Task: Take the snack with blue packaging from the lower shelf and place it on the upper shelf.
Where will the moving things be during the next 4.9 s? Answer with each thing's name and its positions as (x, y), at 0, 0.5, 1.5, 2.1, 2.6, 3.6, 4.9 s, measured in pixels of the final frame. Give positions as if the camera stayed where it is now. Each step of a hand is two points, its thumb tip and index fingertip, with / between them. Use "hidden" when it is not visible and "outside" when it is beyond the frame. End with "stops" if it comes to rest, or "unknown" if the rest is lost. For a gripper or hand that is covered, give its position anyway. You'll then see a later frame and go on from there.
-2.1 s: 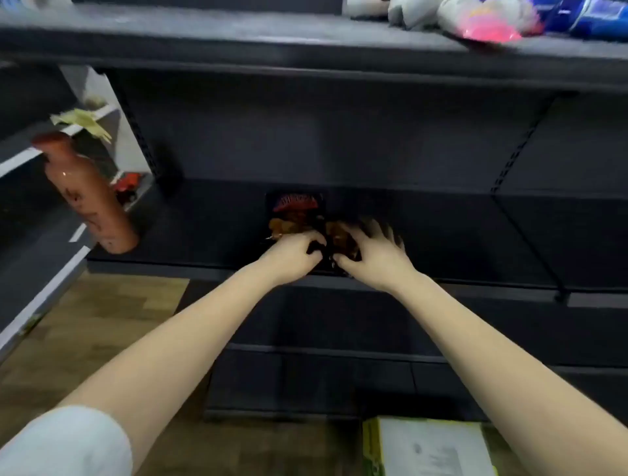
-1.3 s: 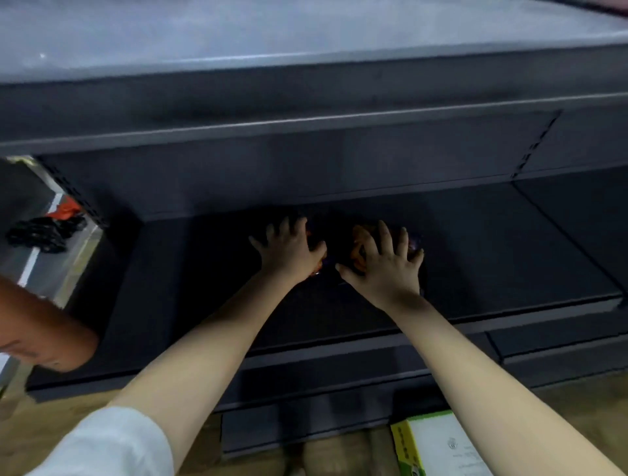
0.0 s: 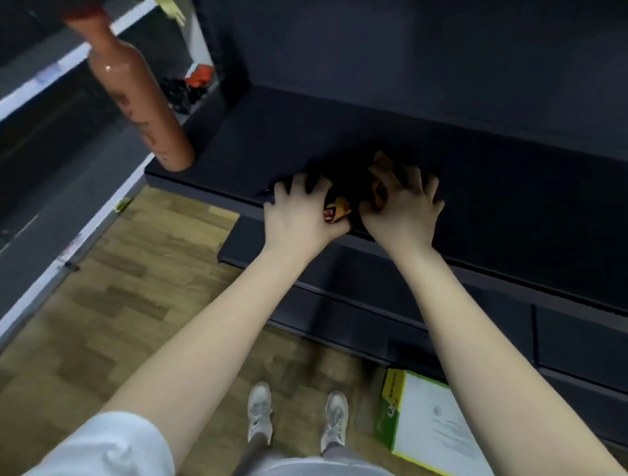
blue chip bag: (309, 204) outside hidden hidden hidden hidden hidden
blue chip bag: (395, 188) (66, 288) hidden hidden hidden hidden hidden
left hand: (342, 221)/(323, 182) (51, 356)/(10, 324) unknown
right hand: (365, 198)/(374, 161) (44, 322)/(30, 274) unknown

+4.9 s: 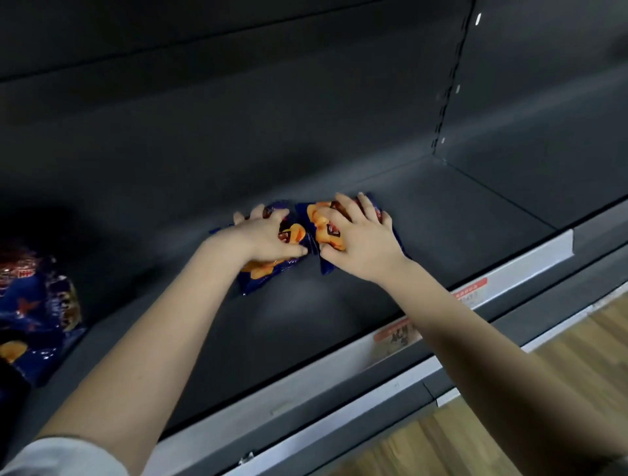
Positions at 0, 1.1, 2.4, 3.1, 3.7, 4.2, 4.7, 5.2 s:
blue chip bag: (341, 231) (517, 161) (537, 108) (545, 104) (549, 103) (552, 90) stops
left hand: (303, 248)/(286, 209) (491, 156)/(454, 142) (492, 165)/(448, 158) (492, 165)/(451, 155) (492, 165)/(454, 156) (419, 200)/(391, 191) (286, 260)/(248, 244) (276, 271)/(220, 267)
right hand: (321, 243)/(317, 205) (526, 169)/(552, 125) (529, 120)/(529, 86) (511, 135)/(518, 96) (507, 135)/(514, 97) (424, 184)/(405, 165) (295, 224)/(278, 207) (234, 260)/(222, 224)

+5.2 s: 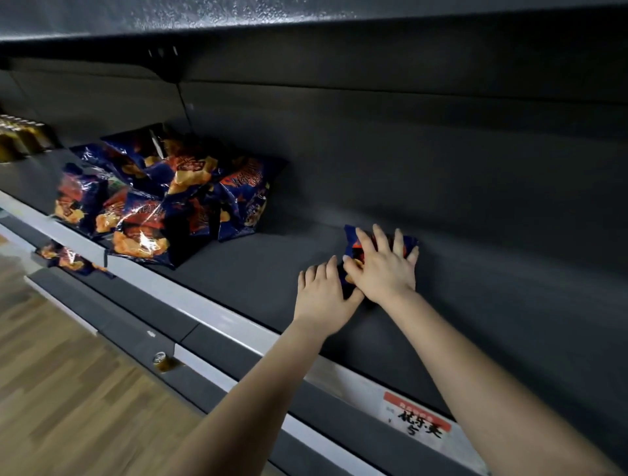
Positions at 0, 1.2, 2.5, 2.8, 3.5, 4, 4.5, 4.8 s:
blue chip bag: (378, 257) (532, 323) outside outside outside hidden hidden hidden
left hand: (363, 282)/(334, 252) (528, 293)/(483, 257) outside outside outside (410, 344)/(390, 317) (253, 331)/(241, 307) (180, 306)/(180, 285)
right hand: (345, 254)/(359, 226) (548, 329)/(609, 280) outside outside outside (447, 311)/(447, 265) (272, 309)/(274, 273) (199, 282)/(207, 253)

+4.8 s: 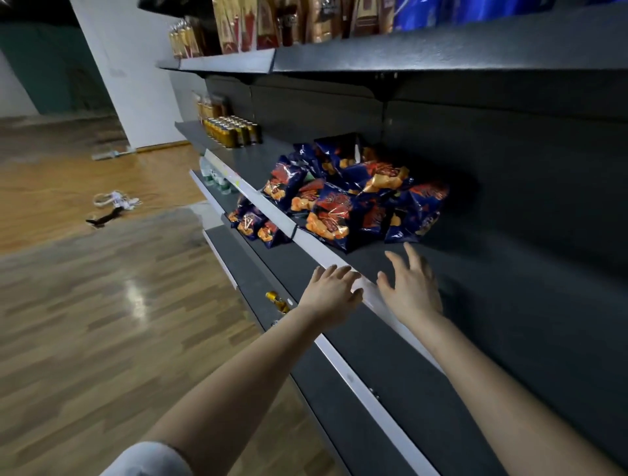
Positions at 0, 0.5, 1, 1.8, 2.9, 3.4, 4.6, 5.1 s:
blue chip bag: (378, 177) (378, 177) (379, 180) (390, 221) outside hidden hidden hidden
left hand: (361, 285)/(359, 268) (330, 233)/(330, 218) (355, 187)/(352, 175) (355, 195)/(354, 180) (539, 302)/(567, 290) outside outside outside
right hand: (380, 271)/(388, 248) (336, 202)/(341, 180) (357, 183)/(374, 152) (374, 218)/(404, 195) (595, 360)/outside unknown

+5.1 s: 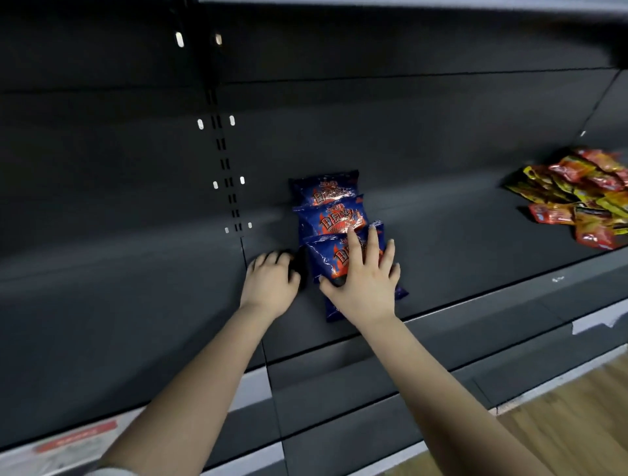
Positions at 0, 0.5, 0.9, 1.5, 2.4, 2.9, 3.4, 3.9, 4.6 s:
left hand: (291, 269)/(289, 252) (289, 270)/(288, 254) (287, 270)/(287, 257) (288, 271)/(288, 259) (287, 271)/(286, 257) (209, 291)/(215, 279) outside outside outside
right hand: (320, 277)/(352, 228) (317, 276)/(349, 228) (314, 279)/(348, 227) (317, 277)/(350, 231) (318, 260)/(355, 225) (214, 273)/(228, 237) outside outside outside

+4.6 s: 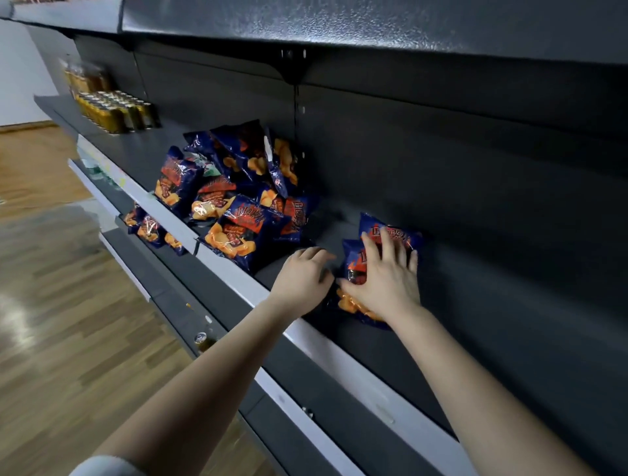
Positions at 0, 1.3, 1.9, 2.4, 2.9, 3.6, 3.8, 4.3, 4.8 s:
blue chip bag: (371, 280) (442, 323) outside outside outside outside outside outside outside
left hand: (324, 272)/(332, 255) (360, 282)/(376, 269) (527, 389)/(550, 382) outside outside outside outside outside outside
right hand: (337, 277)/(366, 228) (400, 323)/(461, 296) outside unknown

